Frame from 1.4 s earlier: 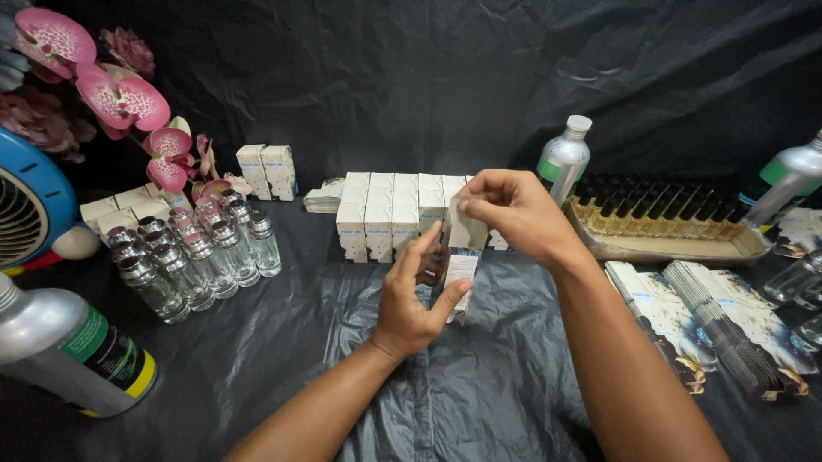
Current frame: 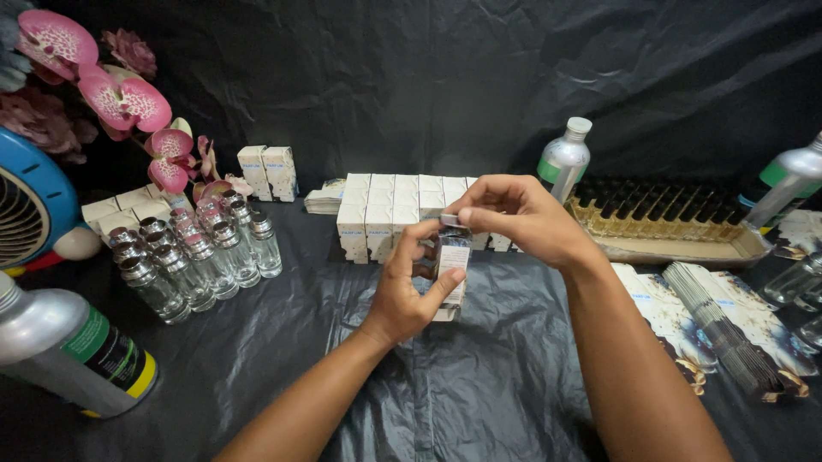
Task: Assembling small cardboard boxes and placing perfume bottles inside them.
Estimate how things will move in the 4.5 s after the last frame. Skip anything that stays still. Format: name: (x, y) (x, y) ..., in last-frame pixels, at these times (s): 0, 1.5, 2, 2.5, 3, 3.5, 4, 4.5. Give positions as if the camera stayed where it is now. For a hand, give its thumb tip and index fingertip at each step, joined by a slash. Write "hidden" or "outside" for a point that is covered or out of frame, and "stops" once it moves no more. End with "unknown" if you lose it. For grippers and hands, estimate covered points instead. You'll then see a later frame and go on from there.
small white printed perfume box: (451, 269) (464, 248) (517, 260) (572, 258) (580, 254) (561, 261) (478, 267) (456, 275)
small amber perfume bottle with black cap: hidden hidden hidden hidden (607, 225) (610, 197) (503, 206) (460, 250)
left hand: (462, 270)/(446, 221) (462, 280)/(455, 252) (524, 285)/(506, 257) (580, 281)/(565, 244) (588, 274)/(569, 245) (571, 281)/(553, 248) (487, 285)/(466, 250) (462, 293)/(444, 256)
right hand: (456, 217)/(451, 212) (473, 253)/(478, 156) (526, 249)/(526, 183) (619, 211)/(613, 202) (613, 224)/(613, 207) (620, 180)/(621, 167) (520, 183)/(520, 166) (458, 252)/(459, 244)

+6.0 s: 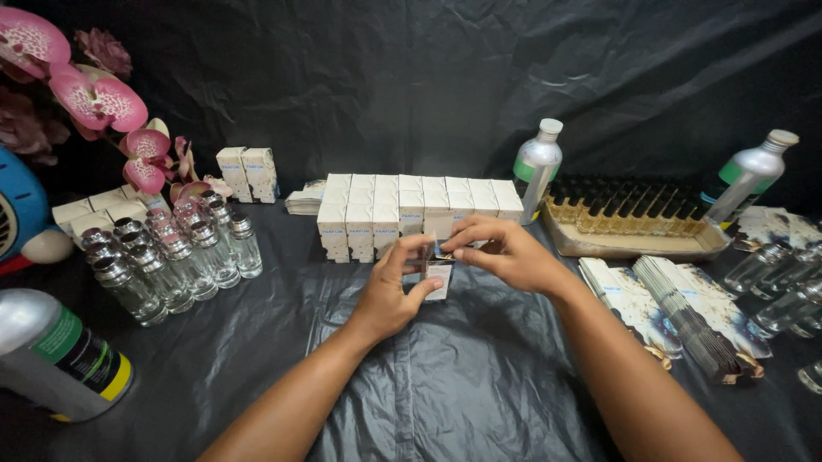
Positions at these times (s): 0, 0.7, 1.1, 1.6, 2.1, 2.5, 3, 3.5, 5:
left hand: (443, 281)/(432, 237) (441, 280)/(448, 248) (441, 280)/(448, 250) stops
right hand: (456, 253)/(447, 249) (432, 209)/(430, 219) (426, 223)/(425, 224) (430, 222)/(427, 220) (437, 222)/(430, 219) (426, 225)/(427, 222) (426, 225)/(426, 221) (426, 225)/(429, 223) (434, 244)/(431, 229)

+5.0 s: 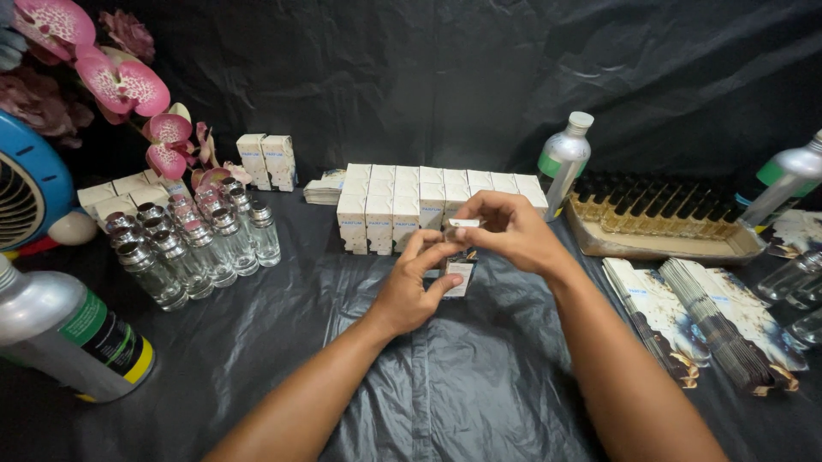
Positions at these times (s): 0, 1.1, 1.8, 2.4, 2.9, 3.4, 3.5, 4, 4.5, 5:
small white printed perfume box: (457, 272) (457, 264) (449, 239) (433, 229) (432, 230) (432, 230) (420, 228) stops
left hand: (461, 276)/(465, 246) (446, 265)/(441, 241) (443, 251)/(430, 217) (403, 231)/(407, 210) (430, 221)/(427, 207) (432, 218)/(429, 210) (434, 216)/(431, 207) (552, 247)/(545, 240) (639, 301)/(638, 302) (640, 302)/(641, 306)
right hand: (457, 236)/(454, 220) (466, 270)/(453, 244) (464, 249)/(462, 227) (449, 233)/(444, 219) (444, 235)/(437, 211) (436, 247)/(440, 208) (441, 236)/(447, 199) (583, 216)/(581, 210) (661, 303)/(680, 291) (665, 315)/(686, 288)

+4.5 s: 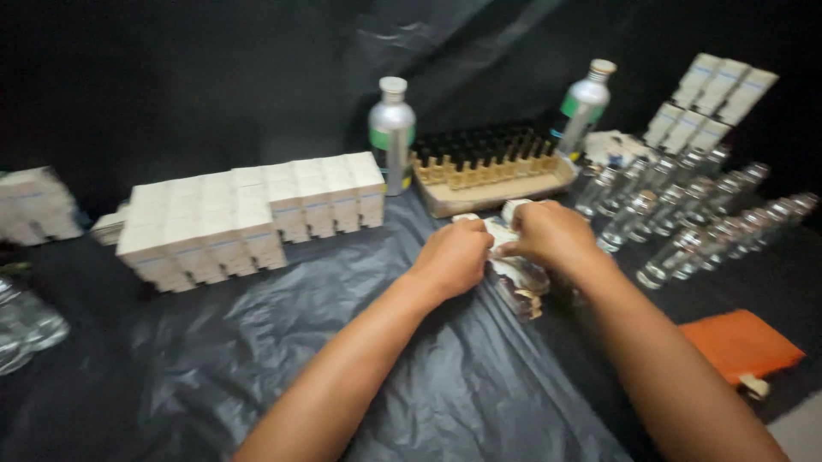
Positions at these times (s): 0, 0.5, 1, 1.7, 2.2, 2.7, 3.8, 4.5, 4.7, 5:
small white printed perfume box: (514, 263) (510, 257) (469, 203) (308, 230) (267, 227) (267, 233) (270, 233) (259, 268) (232, 248) (227, 229)
left hand: (484, 253)/(484, 253) (486, 254)/(488, 256) (498, 213)/(459, 193) (326, 215)/(314, 208) (268, 200)/(269, 196) (268, 208)/(271, 201) (275, 209)/(278, 199) (250, 269)/(247, 231) (240, 242)/(239, 227) (229, 230)/(228, 198)
right hand: (500, 249)/(515, 233) (508, 259)/(520, 229) (466, 192)/(475, 160) (320, 220)/(330, 160) (312, 254)/(317, 240) (300, 238)/(309, 225) (300, 215)/(311, 204) (279, 236)/(250, 180) (238, 184)/(239, 123) (263, 189)/(271, 179)

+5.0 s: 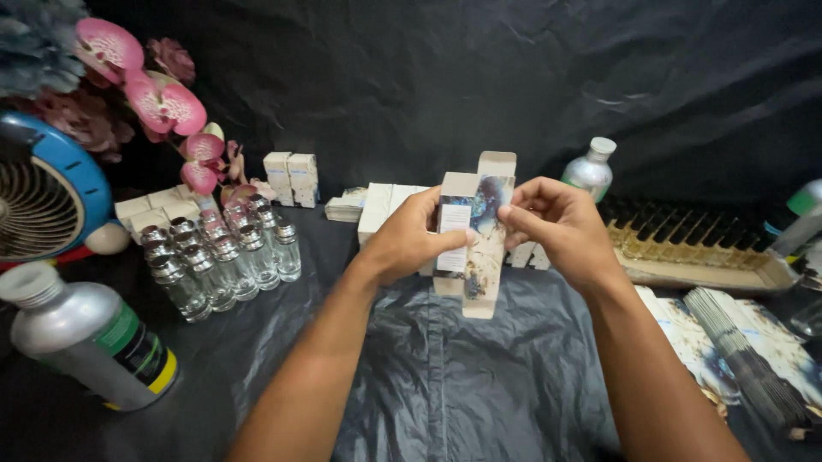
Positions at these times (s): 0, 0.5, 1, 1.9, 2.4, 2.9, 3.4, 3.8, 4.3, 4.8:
small white printed perfume box: (474, 236) (476, 231) (476, 235) (477, 239) (471, 236) (484, 241) (492, 244) (506, 277) (511, 281) (510, 283)
left hand: (474, 237)/(476, 212) (481, 206)/(478, 218) (482, 208)/(479, 220) (486, 217)/(482, 227) (475, 209)/(475, 220) (491, 249)/(484, 221) (504, 255)/(486, 215) (521, 302)/(505, 247) (522, 306)/(509, 251) (524, 304)/(512, 249)
right hand: (501, 212)/(507, 205) (482, 273)/(494, 264) (489, 253)/(501, 247) (484, 258)/(495, 258) (478, 271)/(490, 267) (503, 227)/(491, 233) (511, 216)/(497, 218) (542, 181)/(521, 200) (512, 214)/(514, 218) (516, 221)/(514, 217)

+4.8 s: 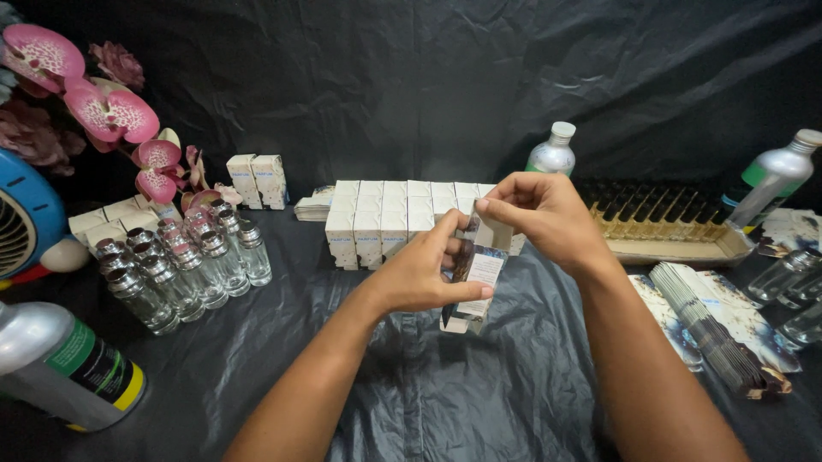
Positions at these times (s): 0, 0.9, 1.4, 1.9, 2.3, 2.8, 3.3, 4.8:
small white printed perfume box: (478, 269) (464, 269) (437, 263) (441, 271) (445, 272) (445, 272) (445, 272) (443, 257)
left hand: (490, 290)/(478, 236) (477, 288)/(463, 237) (447, 286)/(432, 235) (452, 291)/(436, 245) (457, 293)/(442, 245) (456, 291)/(441, 244) (456, 291)/(441, 245) (451, 274)/(435, 203)
right hand: (479, 208)/(478, 204) (475, 208)/(465, 200) (451, 200)/(436, 193) (454, 213)/(444, 206) (443, 210)/(441, 205) (441, 208)/(440, 206) (449, 208)/(442, 205) (452, 215)/(449, 200)

